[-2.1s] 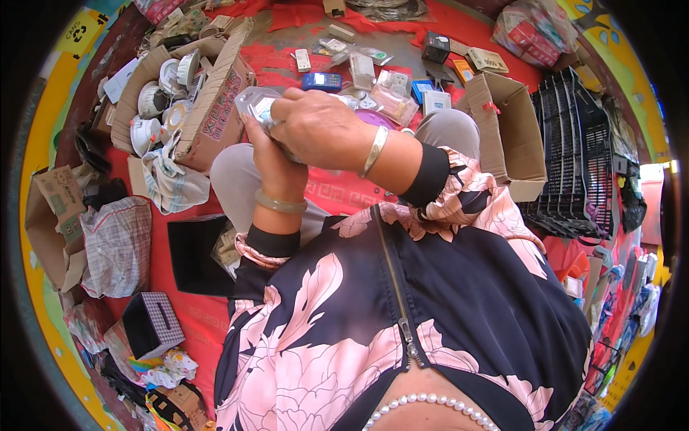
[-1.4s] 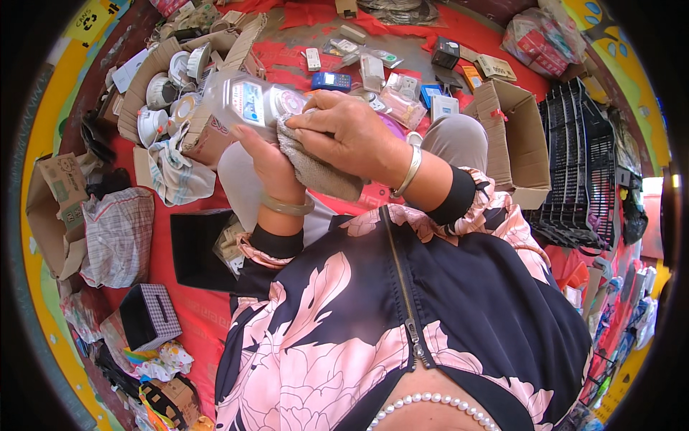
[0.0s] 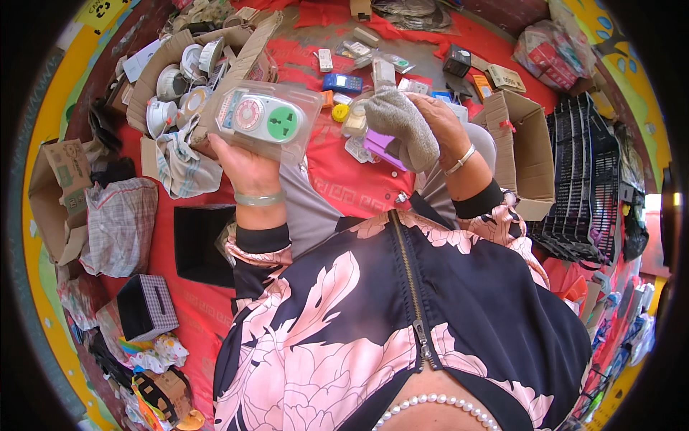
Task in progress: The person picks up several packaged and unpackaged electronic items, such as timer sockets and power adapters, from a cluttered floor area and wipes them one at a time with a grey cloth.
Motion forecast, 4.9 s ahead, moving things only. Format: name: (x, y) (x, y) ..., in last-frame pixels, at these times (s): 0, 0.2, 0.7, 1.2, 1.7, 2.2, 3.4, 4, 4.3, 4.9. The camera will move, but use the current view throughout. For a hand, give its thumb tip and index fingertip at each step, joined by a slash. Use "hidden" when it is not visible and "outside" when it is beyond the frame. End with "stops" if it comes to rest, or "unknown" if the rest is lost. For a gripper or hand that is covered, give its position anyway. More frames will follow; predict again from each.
grey cloth: (403, 127) (398, 109) (379, 128) (391, 112) (422, 125) (451, 104) (450, 98) (446, 93) (407, 89) (408, 97)
packaged white and green timer socket: (262, 120) (269, 119) (308, 112) (190, 175) (229, 253) hidden hidden (207, 230) stops
timer socket in yellowed blister pack: (355, 121) (355, 121) (355, 121) (355, 121) (355, 121) (355, 121) (359, 121) (359, 64) (390, 48) (370, 90)
left hand: (212, 121)/(230, 94) (217, 118)/(235, 91) (253, 111)/(284, 83) (193, 184)/(191, 170) (218, 249)/(224, 248) (171, 190)/(180, 188) (349, 125)/(348, 130) (347, 93)/(341, 85) (375, 93)/(352, 71) (382, 121)/(377, 95)
right hand: (406, 94)/(390, 96) (414, 79)/(393, 83) (376, 110)/(367, 104) (402, 74)/(386, 85) (432, 94)/(420, 101) (464, 79)/(451, 81) (465, 72)/(446, 74) (467, 70)/(448, 72) (426, 66)/(410, 61) (416, 84)/(401, 80)

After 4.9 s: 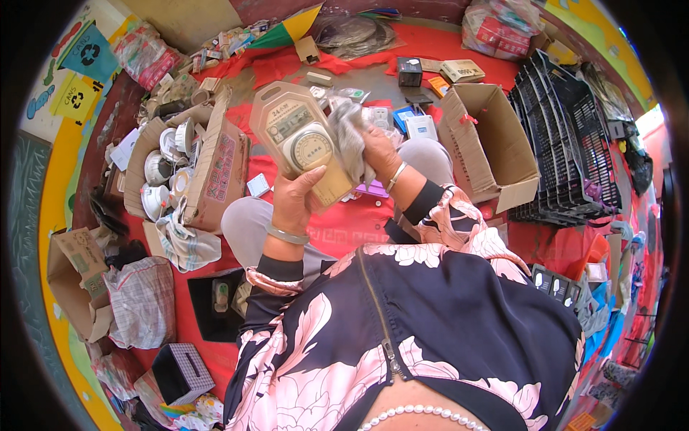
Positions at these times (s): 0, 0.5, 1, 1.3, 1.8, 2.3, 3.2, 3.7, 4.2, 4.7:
grey cloth: (349, 135) (306, 141) (374, 101) (333, 125) (374, 93) (290, 162) (332, 186) (333, 159) (327, 151) (282, 136)
timer socket in yellowed blister pack: (304, 145) (306, 123) (307, 163) (330, 180) (313, 178) (279, 159) (264, 170) (281, 170) (281, 169) (296, 167)
left hand: (321, 169)/(314, 146) (340, 177)/(322, 152) (321, 195)/(311, 162) (338, 219)/(336, 182) (316, 202)/(317, 173) (267, 171)/(284, 159) (255, 180)/(260, 161) (279, 182)/(283, 162) (286, 186)/(286, 162) (314, 189)/(301, 165)
right hand: (351, 120)/(338, 121) (305, 152)/(318, 111) (373, 84)/(369, 79) (321, 136)/(311, 115) (398, 57)/(376, 62) (300, 201)/(283, 182) (324, 171)/(316, 164) (328, 165)/(320, 151) (323, 156)/(316, 138) (301, 174)/(282, 163)

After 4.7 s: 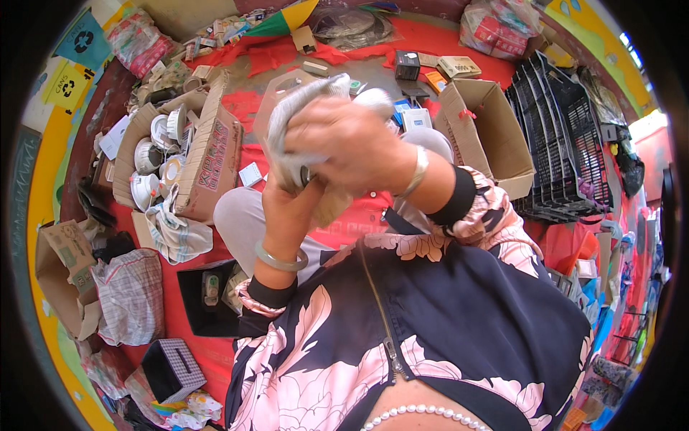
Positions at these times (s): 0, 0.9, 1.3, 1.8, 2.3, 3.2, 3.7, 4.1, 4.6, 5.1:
grey cloth: (293, 116) (283, 117) (367, 120) (289, 147) (292, 139) (356, 127) (278, 169) (312, 138) (363, 165) (264, 168)
timer socket in yellowed blister pack: (301, 151) (288, 150) (252, 157) (239, 158) (253, 141) (275, 142) (260, 142) (242, 147) (230, 149) (252, 142)
left hand: (320, 175)/(307, 149) (301, 167)/(296, 147) (244, 166)/(243, 148) (228, 164)/(229, 146) (247, 145)/(251, 126) (226, 148)/(248, 124) (218, 158)/(242, 128) (206, 169)/(223, 132) (187, 173)/(204, 138) (216, 162)/(248, 126)
right hand: (311, 157)/(292, 145) (306, 146)/(276, 138) (367, 83)/(347, 70) (303, 182)/(281, 162) (296, 188)/(279, 146) (370, 88)/(369, 69) (290, 175)/(277, 162) (306, 178)/(282, 163) (349, 132)/(345, 118) (284, 193)/(263, 177)

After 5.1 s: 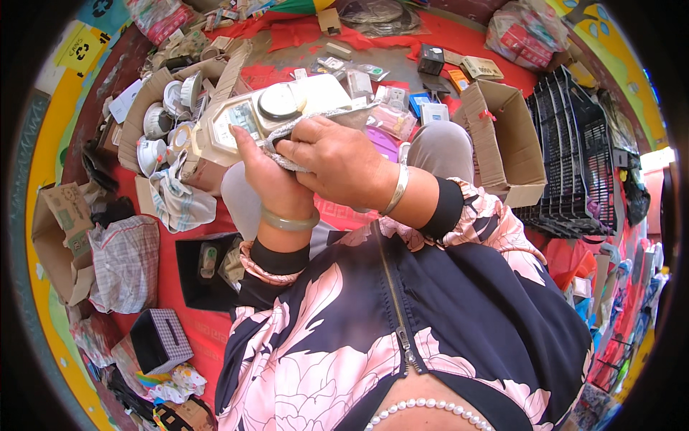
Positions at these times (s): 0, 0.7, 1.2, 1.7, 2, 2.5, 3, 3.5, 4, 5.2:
grey cloth: (285, 140) (377, 125) (352, 135) (367, 124) (360, 135) (390, 142) (409, 81) (328, 108) (333, 97) (373, 119)
timer socket in yellowed blister pack: (274, 112) (246, 126) (287, 115) (312, 102) (311, 116) (277, 130) (324, 140) (336, 162) (338, 161) (333, 135)
left hand: (234, 128)/(272, 96) (199, 147)/(218, 113) (240, 133)/(266, 99) (280, 128)/(293, 116) (264, 126)/(299, 113) (235, 131)/(265, 102) (280, 139)/(322, 121) (318, 179)/(340, 139) (317, 171)/(337, 140) (321, 170)/(327, 115)
right hand: (303, 168)/(283, 149) (383, 78)/(364, 75) (343, 102)/(361, 59) (382, 89)/(383, 75) (357, 146)/(350, 133) (406, 125)/(409, 95) (432, 71)/(416, 58) (339, 132)/(327, 116) (346, 125)/(332, 119) (369, 91)/(357, 78)

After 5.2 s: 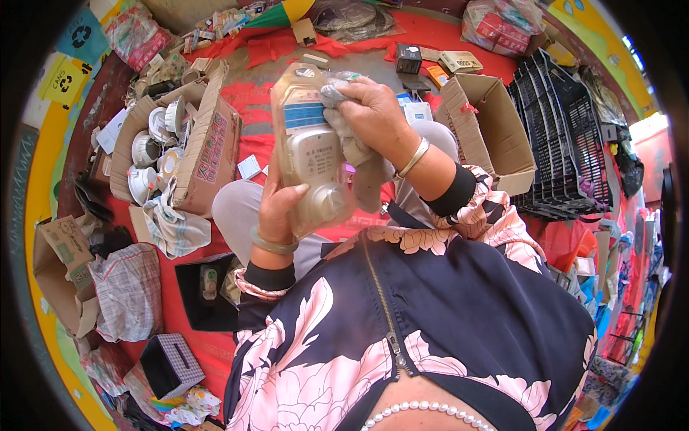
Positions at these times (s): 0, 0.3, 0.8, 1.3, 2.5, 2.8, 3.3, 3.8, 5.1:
grey cloth: (351, 129) (311, 96) (374, 124) (277, 133) (253, 142) (324, 151) (279, 153) (284, 157) (297, 150)
timer socket in yellowed blister pack: (312, 151) (319, 159) (320, 170) (297, 150) (250, 133) (230, 138) (221, 155) (222, 150) (266, 147)
left hand: (303, 187)/(304, 131) (307, 193)/(311, 140) (309, 176)/(313, 135) (257, 155)/(286, 126) (229, 152)/(257, 123) (218, 166)/(239, 138) (191, 160)/(202, 132) (184, 159)/(201, 123) (231, 157)/(262, 123)
right hand: (344, 102)/(331, 90) (325, 101)/(312, 88) (318, 174)/(310, 166) (299, 136)/(279, 118) (270, 163)/(262, 145) (269, 198)/(261, 179) (305, 162)/(296, 158) (309, 168)/(296, 160) (300, 172)/(291, 148)

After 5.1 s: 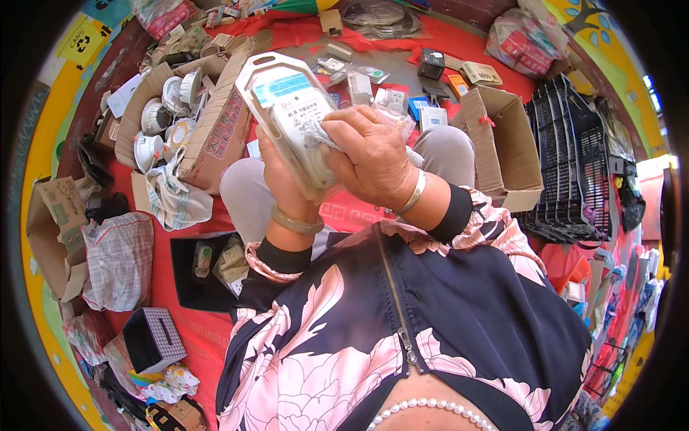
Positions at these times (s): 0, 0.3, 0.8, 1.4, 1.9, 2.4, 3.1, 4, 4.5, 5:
grey cloth: (328, 131) (358, 141) (297, 129) (406, 93) (375, 96) (402, 110) (402, 138) (436, 102) (454, 107) (427, 120)
timer socket in yellowed blister pack: (293, 124) (288, 126) (330, 145) (345, 155) (340, 162) (153, 253) (232, 288) hidden hidden hidden
flat purple and pink plastic device: (376, 153) (376, 153) (376, 153) (376, 153) (376, 153) (376, 153) (376, 153) (376, 153) (374, 156) (367, 48)
left hand: (255, 129)/(292, 100) (245, 132)/(271, 104) (272, 135)/(315, 110) (302, 146)/(335, 131) (298, 144)/(330, 123) (132, 270)/(136, 245) (206, 298)/(214, 296) (335, 118)/(332, 119) (357, 161)/(353, 161) (336, 66)/(347, 56)
right hand: (328, 154)/(323, 128) (349, 120)/(347, 116) (330, 142)/(299, 119) (411, 58)/(412, 55) (367, 84)/(357, 83) (412, 69)/(404, 68) (404, 100)/(398, 103) (466, 74)/(462, 73) (482, 82)/(475, 79) (418, 80)/(408, 73)

